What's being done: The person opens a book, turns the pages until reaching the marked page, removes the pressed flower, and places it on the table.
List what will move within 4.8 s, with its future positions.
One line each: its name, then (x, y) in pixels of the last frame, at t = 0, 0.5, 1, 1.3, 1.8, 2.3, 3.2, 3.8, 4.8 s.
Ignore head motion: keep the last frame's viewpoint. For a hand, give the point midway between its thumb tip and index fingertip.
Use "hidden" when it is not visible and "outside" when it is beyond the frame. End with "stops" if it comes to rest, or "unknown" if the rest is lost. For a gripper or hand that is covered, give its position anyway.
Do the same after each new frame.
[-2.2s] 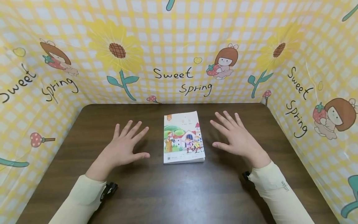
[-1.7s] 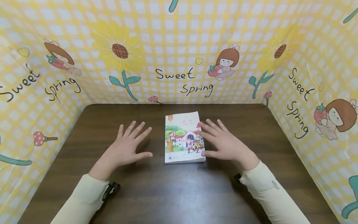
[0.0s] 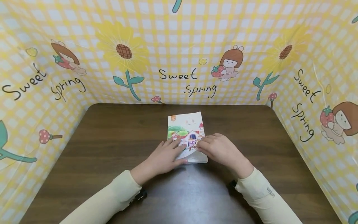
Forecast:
illustrated paperback book: (186, 137) (186, 137) (185, 138) (182, 138) (171, 138) stops
left hand: (181, 151) (177, 143) (169, 144) (160, 143) (159, 151) (161, 154) (171, 159) (166, 140) (161, 149)
right hand: (192, 149) (193, 135) (193, 137) (191, 145) (189, 152) (191, 156) (194, 147) (195, 138) (192, 156)

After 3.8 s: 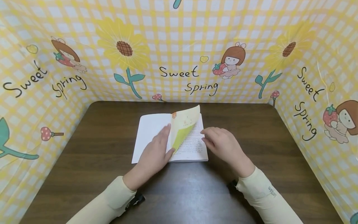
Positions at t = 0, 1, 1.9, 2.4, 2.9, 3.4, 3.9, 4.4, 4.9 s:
left hand: (167, 138) (162, 147) (164, 150) (171, 152) (172, 154) (162, 136) (164, 141) (163, 148) (170, 153)
right hand: (196, 136) (192, 154) (196, 156) (197, 149) (192, 144) (192, 141) (191, 153) (191, 156) (195, 153)

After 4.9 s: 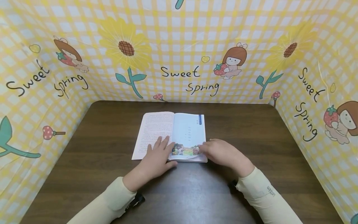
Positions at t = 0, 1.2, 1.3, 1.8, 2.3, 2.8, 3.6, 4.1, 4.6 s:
left hand: (171, 152) (165, 140) (165, 140) (164, 146) (166, 148) (167, 150) (170, 148) (164, 136) (166, 146)
right hand: (196, 152) (195, 138) (194, 140) (192, 153) (195, 155) (199, 152) (194, 139) (196, 136) (193, 149)

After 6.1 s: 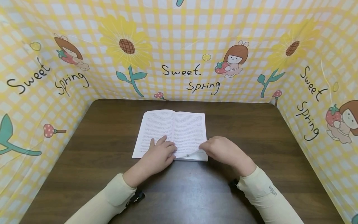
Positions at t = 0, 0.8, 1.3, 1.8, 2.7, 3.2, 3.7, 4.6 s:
left hand: (170, 152) (170, 149) (162, 136) (163, 138) (166, 149) (171, 153) (170, 152) (165, 140)
right hand: (198, 149) (196, 138) (196, 146) (193, 152) (198, 154) (200, 146) (195, 142) (196, 139)

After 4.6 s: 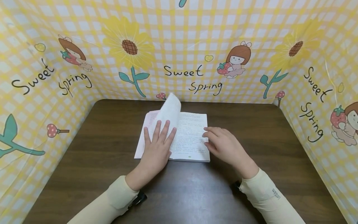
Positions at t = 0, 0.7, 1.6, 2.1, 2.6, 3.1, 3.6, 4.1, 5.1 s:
left hand: (167, 140) (165, 147) (168, 149) (172, 152) (172, 152) (165, 135) (166, 141) (166, 146) (171, 151)
right hand: (199, 139) (196, 151) (202, 156) (201, 146) (195, 144) (198, 141) (196, 149) (194, 153) (202, 151)

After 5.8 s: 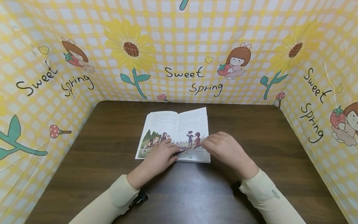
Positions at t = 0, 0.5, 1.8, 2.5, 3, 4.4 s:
left hand: (173, 153) (168, 137) (164, 147) (167, 148) (171, 151) (168, 136)
right hand: (197, 143) (198, 139) (195, 154) (200, 157) (202, 151) (199, 137)

